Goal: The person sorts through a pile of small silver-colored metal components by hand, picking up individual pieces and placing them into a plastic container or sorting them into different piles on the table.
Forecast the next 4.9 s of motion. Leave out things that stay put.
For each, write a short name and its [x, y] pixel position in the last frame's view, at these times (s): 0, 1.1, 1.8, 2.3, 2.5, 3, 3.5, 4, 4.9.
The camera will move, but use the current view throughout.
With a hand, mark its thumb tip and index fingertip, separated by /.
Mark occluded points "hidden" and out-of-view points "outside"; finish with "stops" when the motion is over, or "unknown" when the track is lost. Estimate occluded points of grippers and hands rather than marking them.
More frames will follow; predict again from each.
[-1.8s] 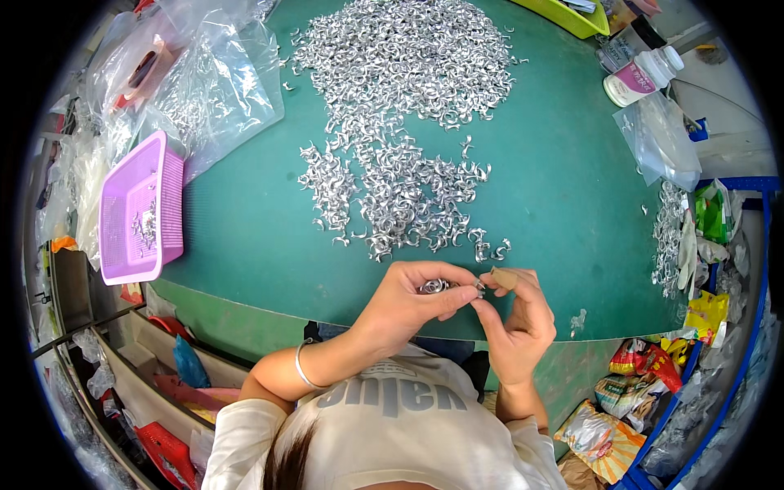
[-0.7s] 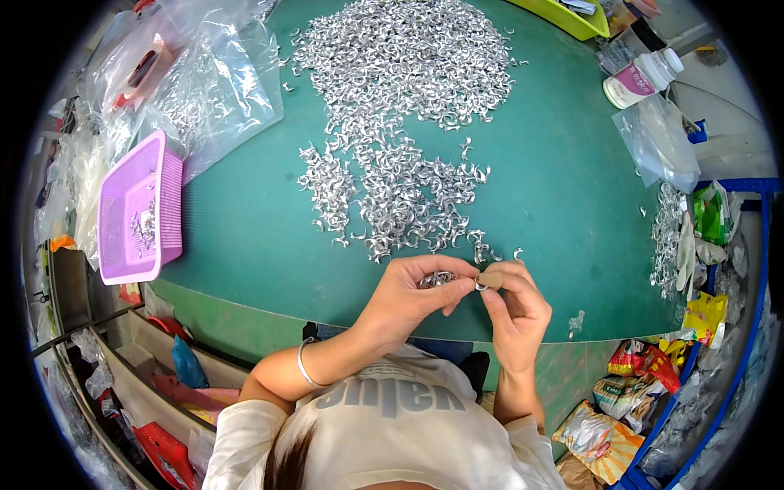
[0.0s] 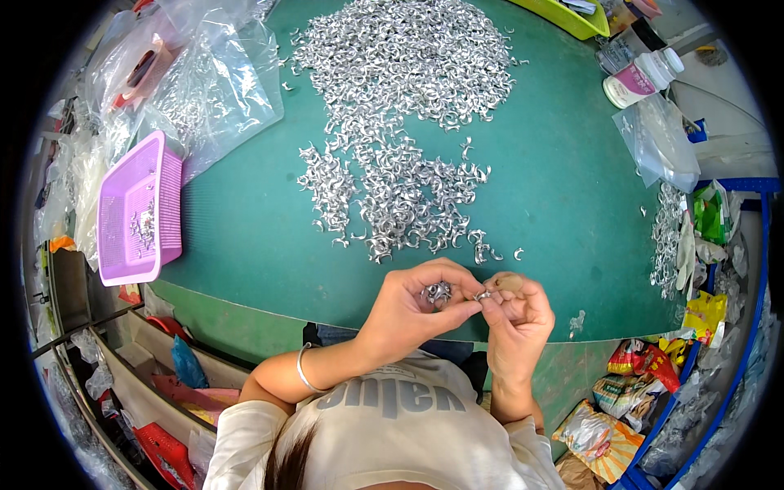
handful of silver metal pieces: [437, 293] hidden [441, 290] [422, 292] [414, 292] [394, 294] [403, 298] [260, 245] [411, 278]
curved silver metal piece: [517, 255] [505, 267] [485, 296] [298, 196] [116, 219] hidden hidden hidden hidden
curved silver metal piece: [496, 256] [496, 256] [496, 256] [496, 256] [494, 256] [459, 300] [461, 307] [307, 215] hidden
left hand: [472, 307]/[479, 294] [460, 274]/[472, 280] [468, 301]/[477, 287] [282, 203]/[294, 203] [114, 225]/[113, 219] [436, 308]/[438, 281] [445, 307]/[452, 296] [294, 222]/[295, 212] [442, 282]/[448, 266]
right hand: [482, 301]/[500, 284] [506, 273]/[516, 262] [483, 305]/[511, 281] [520, 273]/[532, 254] [497, 268]/[506, 253] [467, 298]/[483, 282] [462, 313]/[487, 289] [504, 276]/[516, 264] [503, 255]/[507, 241]

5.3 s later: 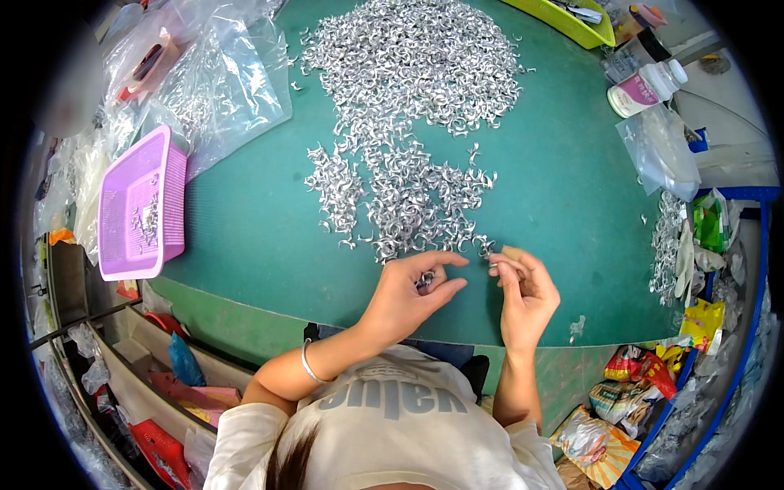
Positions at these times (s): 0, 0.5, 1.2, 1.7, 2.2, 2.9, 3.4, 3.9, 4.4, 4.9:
handful of silver metal pieces: [424, 282] [428, 286] [422, 307] [425, 299] [434, 284] [449, 295] [453, 300] [433, 308] [440, 309] [446, 311]
curved silver metal piece: [494, 263] [481, 294] [481, 307] hidden hidden hidden hidden hidden hidden hidden
curved silver metal piece: hidden [490, 256] [490, 256] [490, 256] [483, 282] [484, 295] [487, 304] [484, 315] [482, 315] [485, 320]
left hand: [459, 287]/[463, 270] [465, 293]/[471, 289] [462, 317]/[473, 305] [429, 275]/[438, 292] [469, 287]/[471, 278] [473, 297]/[487, 293] [474, 310]/[483, 307] [476, 324]/[479, 316] [467, 316]/[479, 318] [471, 312]/[484, 320]
right hand: [501, 266]/[506, 251] [482, 298]/[538, 252] [479, 311]/[525, 260] [509, 280]/[537, 250] [487, 289]/[507, 262] [479, 309]/[523, 281] [482, 315]/[525, 287] [483, 321]/[519, 282] [476, 324]/[521, 296] [474, 329]/[522, 302]

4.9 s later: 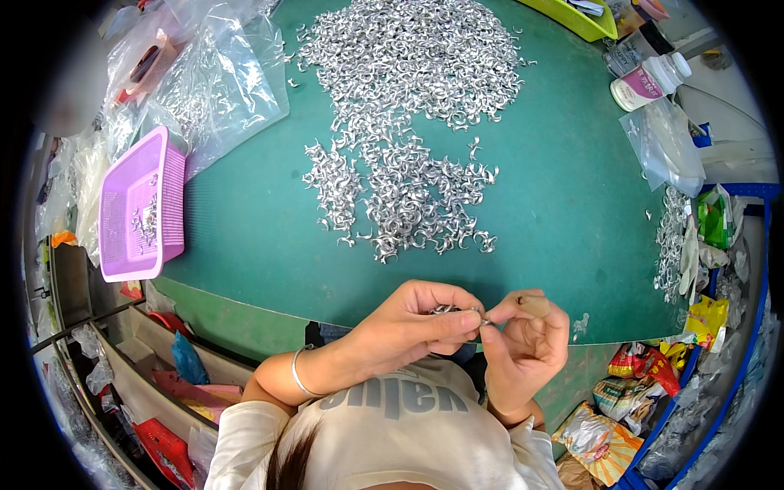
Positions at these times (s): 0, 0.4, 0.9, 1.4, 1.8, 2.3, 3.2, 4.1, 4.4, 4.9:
handful of silver metal pieces: [445, 310] [428, 315] [448, 299] [433, 298] [431, 300] [419, 314] [414, 314] [430, 306] stops
curved silver metal piece: [484, 321] [479, 322] [507, 304] [509, 311] [500, 318] [485, 327] [481, 334] [481, 324] [477, 323] [476, 330]
left hand: [471, 312]/[484, 320] [466, 329]/[471, 323] [453, 300]/[483, 267] [455, 307]/[484, 271] [458, 302]/[487, 281] [459, 313]/[478, 307] [454, 324]/[469, 303] [455, 304]/[482, 295] [453, 296]/[483, 294] [448, 293]/[477, 298]
right hand: [475, 328]/[523, 301] [476, 331]/[518, 299] [505, 311]/[541, 285] [505, 315]/[541, 287] [498, 322]/[529, 295] [488, 327]/[513, 298] [484, 327]/[513, 302] [486, 313]/[514, 295] [484, 309]/[512, 293] [478, 325]/[509, 303]

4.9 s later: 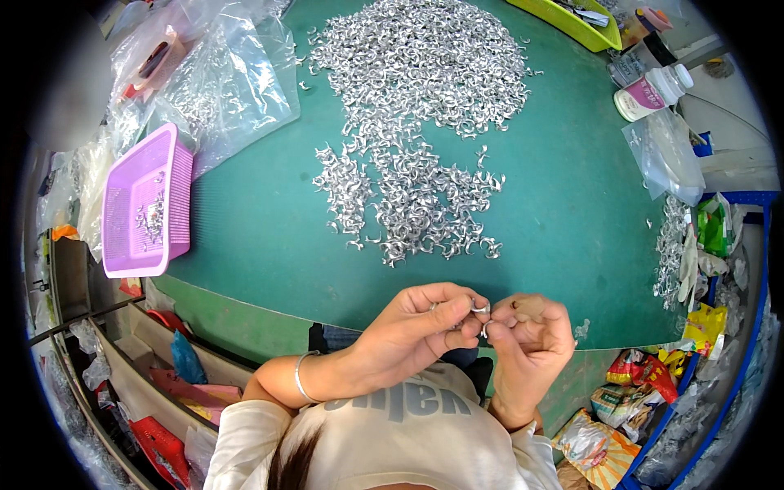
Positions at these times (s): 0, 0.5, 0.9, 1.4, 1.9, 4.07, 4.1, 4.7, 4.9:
handful of silver metal pieces: [435, 306] [437, 314] [430, 310] [430, 316] [426, 314] [433, 324] stops
left hand: [457, 297]/[485, 301] [461, 312]/[485, 311] [451, 306]/[475, 301] [453, 320]/[473, 314] [448, 314]/[467, 307] [465, 341]/[477, 329] [465, 340]/[477, 327] [468, 340]/[479, 331] [462, 338]/[477, 326]
right hand: [485, 328]/[515, 306] [482, 327]/[515, 315] [489, 325]/[517, 297] [481, 336]/[512, 309] [488, 341]/[505, 315] [480, 336]/[498, 319] [480, 335]/[499, 320] [486, 335]/[511, 323] [487, 336]/[512, 324]

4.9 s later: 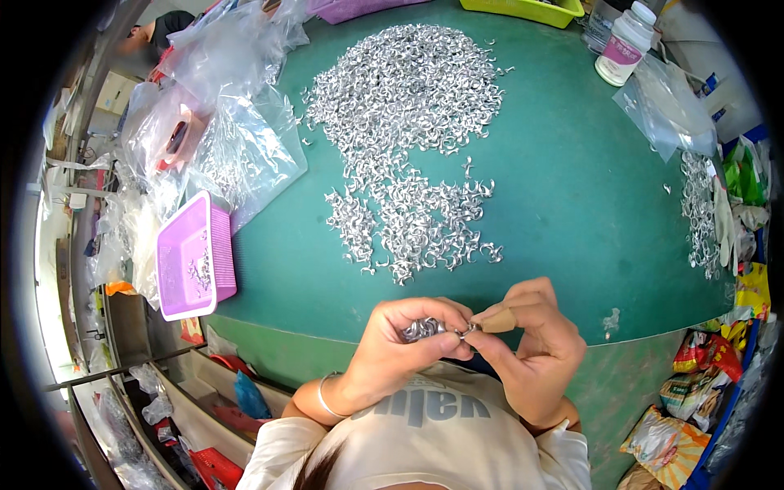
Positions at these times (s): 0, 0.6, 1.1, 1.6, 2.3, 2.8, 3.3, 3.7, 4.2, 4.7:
handful of silver metal pieces: [423, 330] [426, 330] [428, 346] [457, 345] [445, 346] [424, 331] [429, 303] [448, 281] [444, 277] [429, 289]
curved silver metal piece: [469, 330] [472, 332] [491, 348] [516, 347] [495, 350] hidden hidden hidden hidden hidden
curved silver metal piece: hidden hidden hidden hidden hidden hidden [502, 245] [514, 254] [503, 272] [484, 280]
left hand: [450, 339]/[462, 326] [456, 341]/[465, 331] [472, 362]/[483, 347] [495, 366]/[501, 349] [475, 368]/[481, 350] [426, 303]/[437, 316] [430, 268]/[457, 282] [476, 280]/[485, 268] [472, 276]/[478, 264] [469, 288]/[470, 270]
right hand: [472, 335]/[487, 320] [472, 337]/[492, 324] [488, 349]/[509, 332] [503, 352]/[542, 340] [488, 350]/[520, 346] [453, 324]/[457, 315] [511, 249]/[512, 240] [514, 265]/[517, 251] [495, 285]/[500, 263] [484, 291]/[487, 266]

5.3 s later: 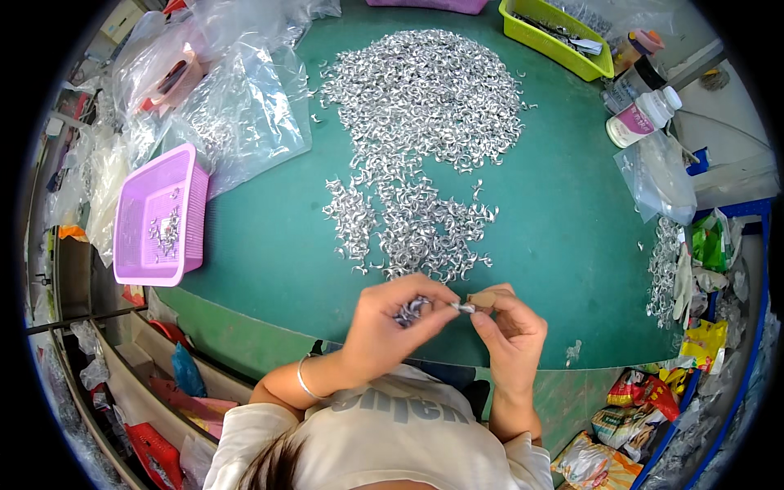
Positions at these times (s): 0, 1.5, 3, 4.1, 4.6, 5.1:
handful of silver metal pieces: [410, 311] hidden hidden [395, 333] [386, 346] [386, 344]
curved silver metal piece: hidden hidden [486, 275] [458, 332] [459, 337] [457, 342]
right hand: [469, 317]/[474, 298] [500, 259]/[497, 249] [488, 281]/[497, 261] [447, 342]/[474, 328] [450, 345]/[474, 329] [447, 355]/[475, 339]

